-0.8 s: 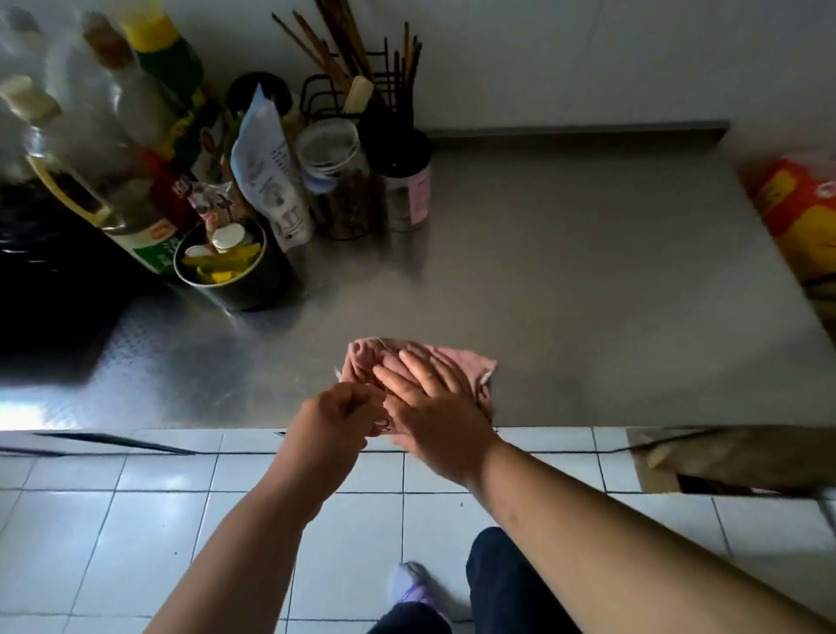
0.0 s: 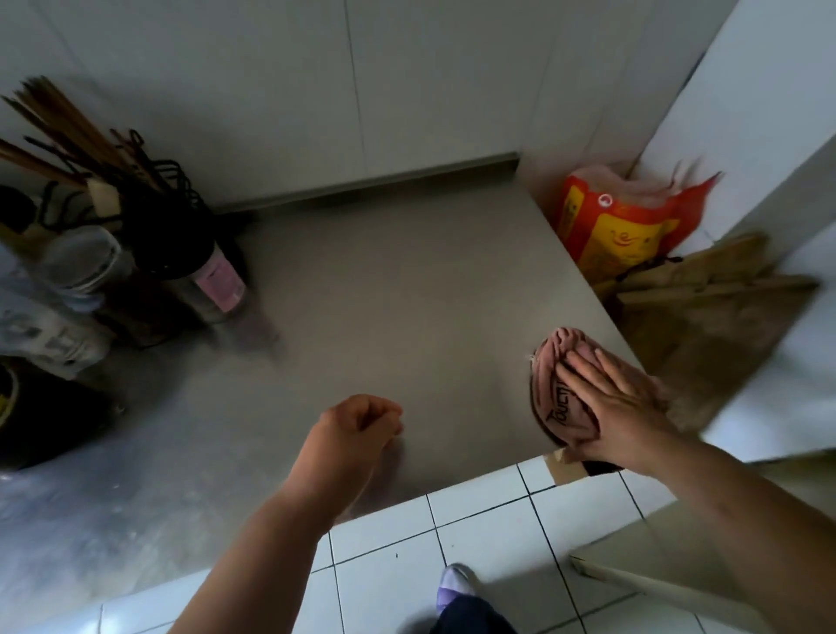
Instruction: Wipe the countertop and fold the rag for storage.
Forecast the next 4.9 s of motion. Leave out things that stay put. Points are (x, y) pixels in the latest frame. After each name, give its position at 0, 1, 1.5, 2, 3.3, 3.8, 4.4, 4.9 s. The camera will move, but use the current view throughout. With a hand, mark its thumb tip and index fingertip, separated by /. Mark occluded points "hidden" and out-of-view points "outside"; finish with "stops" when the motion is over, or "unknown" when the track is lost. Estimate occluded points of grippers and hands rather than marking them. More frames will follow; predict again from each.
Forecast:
pink rag: (579, 390) (252, 387) (99, 483) (235, 421) (82, 460) (78, 424) (155, 325) (241, 384)
metal cup of seasoning packets: (39, 413) (39, 413) (8, 414) (84, 411) (54, 374) stops
left hand: (398, 418)/(409, 414) (10, 525)/(25, 537) outside (10, 458)/(33, 454) (80, 437)/(61, 430) (16, 378)/(49, 391) (49, 262)/(55, 228) (158, 407)/(162, 418)
right hand: (557, 464)/(558, 366) (185, 417)/(220, 378) (80, 480)/(56, 465) (249, 368)/(258, 359) outside/(61, 392) outside/(91, 353) (202, 166)/(218, 176) (248, 377)/(249, 375)

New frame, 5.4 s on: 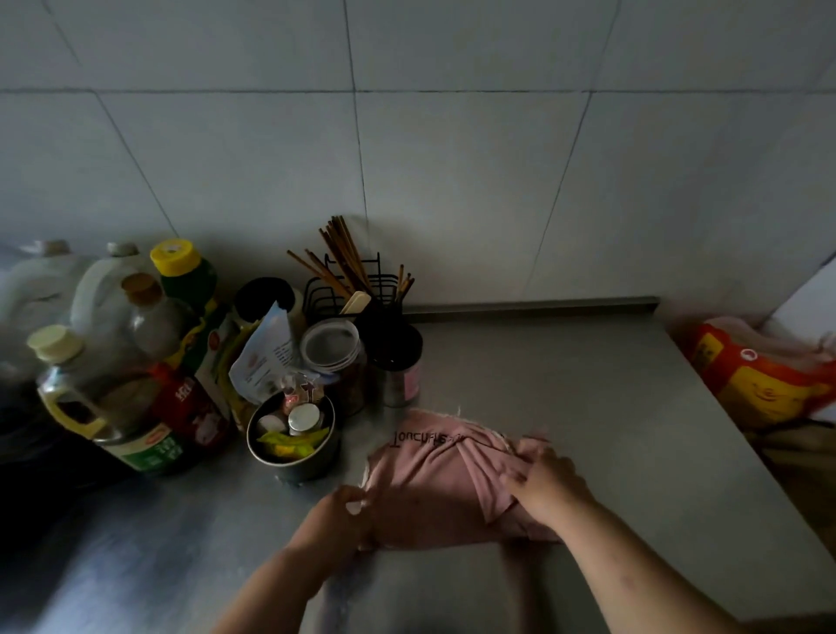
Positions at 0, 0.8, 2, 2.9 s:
pink rag: (451, 484) (417, 481) (407, 472) outside
left hand: (375, 520)/(373, 504) (371, 513)/(369, 540) (376, 503)/(381, 521) outside
right hand: (502, 469)/(529, 456) (445, 494)/(457, 486) (419, 472)/(437, 482) (20, 575)/(17, 585)

